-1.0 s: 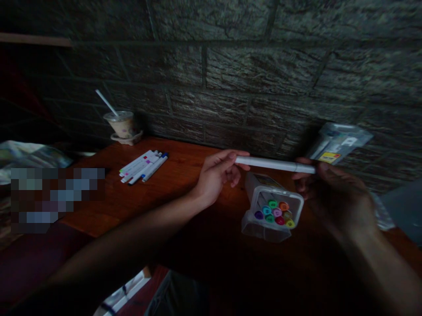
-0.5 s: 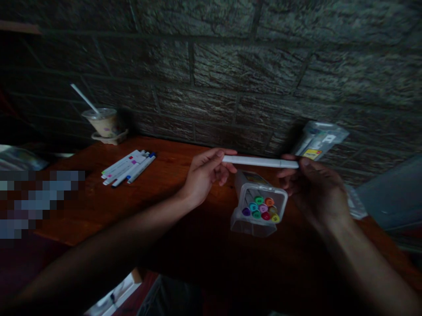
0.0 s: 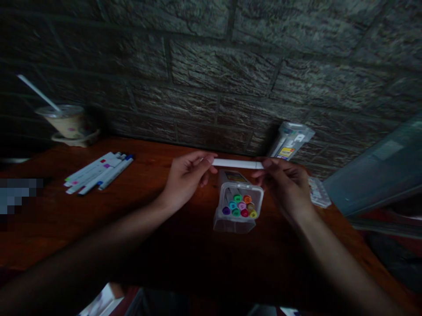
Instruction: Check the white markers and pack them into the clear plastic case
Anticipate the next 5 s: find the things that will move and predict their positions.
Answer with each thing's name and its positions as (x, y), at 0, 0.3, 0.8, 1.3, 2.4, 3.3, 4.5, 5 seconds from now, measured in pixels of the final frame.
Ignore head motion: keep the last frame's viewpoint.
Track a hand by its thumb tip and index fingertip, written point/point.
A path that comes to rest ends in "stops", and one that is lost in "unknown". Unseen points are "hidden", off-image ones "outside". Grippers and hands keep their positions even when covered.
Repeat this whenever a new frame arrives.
left hand: (215, 157)/(219, 158) (223, 166)/(220, 163) (225, 169)/(220, 166) (218, 158)/(219, 157) (209, 154)/(216, 156) (210, 154)/(218, 155) (225, 169)/(220, 167) (227, 172)/(218, 168)
right hand: (264, 161)/(258, 162) (252, 169)/(256, 164) (251, 169)/(258, 167) (259, 163)/(258, 163) (269, 159)/(258, 159) (272, 156)/(260, 158) (255, 164)/(259, 164) (250, 170)/(258, 167)

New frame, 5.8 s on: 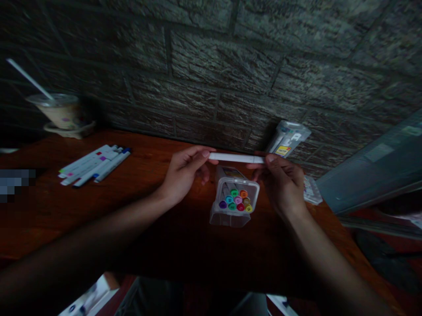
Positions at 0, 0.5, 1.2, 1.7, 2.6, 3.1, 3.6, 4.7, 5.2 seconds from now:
left hand: (213, 152)/(218, 152) (207, 150)/(216, 151) (206, 149)/(216, 151) (210, 147)/(215, 149) (224, 167)/(217, 163) (220, 160)/(218, 158) (212, 150)/(217, 151) (209, 146)/(215, 149) (219, 158)/(217, 153)
right hand: (265, 155)/(257, 160) (269, 154)/(256, 158) (272, 152)/(257, 156) (270, 152)/(257, 162) (247, 167)/(253, 163) (253, 161)/(256, 161) (265, 156)/(258, 160) (267, 153)/(257, 160) (252, 162)/(254, 159)

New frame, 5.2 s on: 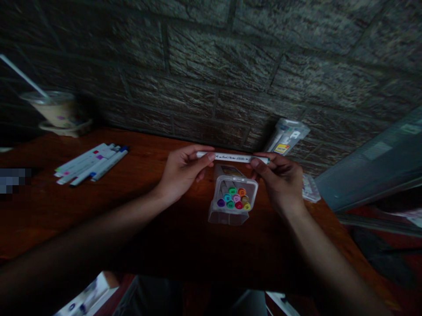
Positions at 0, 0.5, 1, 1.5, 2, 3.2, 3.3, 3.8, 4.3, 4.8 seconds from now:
left hand: (217, 156)/(216, 151) (220, 162)/(216, 159) (220, 163)/(217, 159) (216, 155)/(217, 154) (208, 148)/(215, 149) (203, 146)/(211, 149) (204, 146)/(211, 149) (203, 146)/(211, 149) (202, 146)/(212, 148) (211, 155)/(225, 150)
right hand: (251, 160)/(253, 157) (247, 162)/(253, 161) (246, 163)/(254, 162) (254, 158)/(254, 159) (263, 154)/(255, 157) (266, 153)/(251, 156) (267, 153)/(252, 155) (268, 152)/(255, 156) (268, 152)/(255, 156) (257, 156)/(254, 155)

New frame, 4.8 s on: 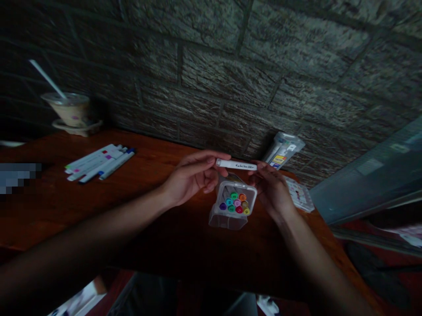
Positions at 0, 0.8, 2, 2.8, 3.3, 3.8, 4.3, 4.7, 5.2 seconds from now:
white marker with teal end: (237, 165) (238, 172) (238, 173) stops
left hand: (217, 162)/(229, 158) (226, 175)/(232, 168) (224, 179)/(233, 170) (224, 181)/(233, 173) (226, 182)/(233, 174) (225, 185)/(233, 176) (226, 184)/(234, 176) (225, 187)/(234, 176) (225, 187)/(234, 176)

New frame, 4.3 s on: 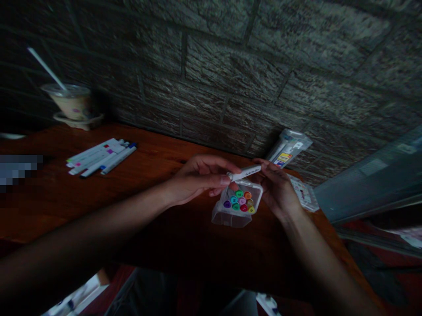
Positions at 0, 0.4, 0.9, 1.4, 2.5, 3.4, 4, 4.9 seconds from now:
white marker with teal end: (245, 173) (245, 173) (245, 173) (245, 173) (243, 160) (235, 171) (240, 167) (241, 161)
left hand: (234, 181)/(241, 173) (232, 184)/(241, 173) (232, 184)/(241, 173) (232, 174)/(239, 173) (224, 153)/(225, 155) (218, 165)/(223, 162) (219, 159)/(220, 158) (222, 160)/(219, 153)
right hand: (260, 165)/(255, 161) (260, 164)/(256, 162) (260, 164)/(256, 162) (260, 164)/(255, 162) (269, 162)/(267, 161) (252, 191)/(255, 166) (252, 184)/(260, 165) (258, 174)/(262, 162)

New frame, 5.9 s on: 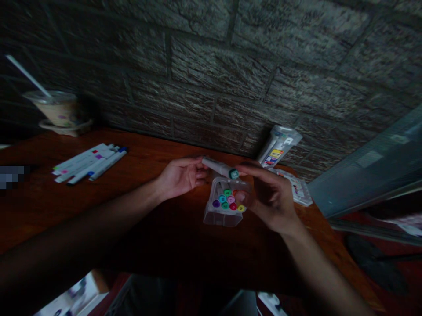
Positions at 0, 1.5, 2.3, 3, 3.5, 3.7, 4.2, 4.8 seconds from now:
white marker with teal end: (220, 168) (222, 180) (223, 180) (224, 177) (231, 168) (234, 167) (233, 171) (324, 251)
left hand: (203, 160)/(205, 160) (204, 165)/(209, 164) (204, 165)/(209, 161) (204, 164)/(208, 159) (205, 161)/(207, 156) (204, 160)/(207, 156) (203, 167)/(208, 156) (205, 168)/(212, 160)
right hand: (234, 195)/(235, 168) (228, 202)/(228, 181) (226, 201)/(227, 183) (230, 198)/(230, 182) (251, 179)/(250, 171) (255, 177)/(255, 169) (260, 190)/(261, 179) (378, 292)/outside

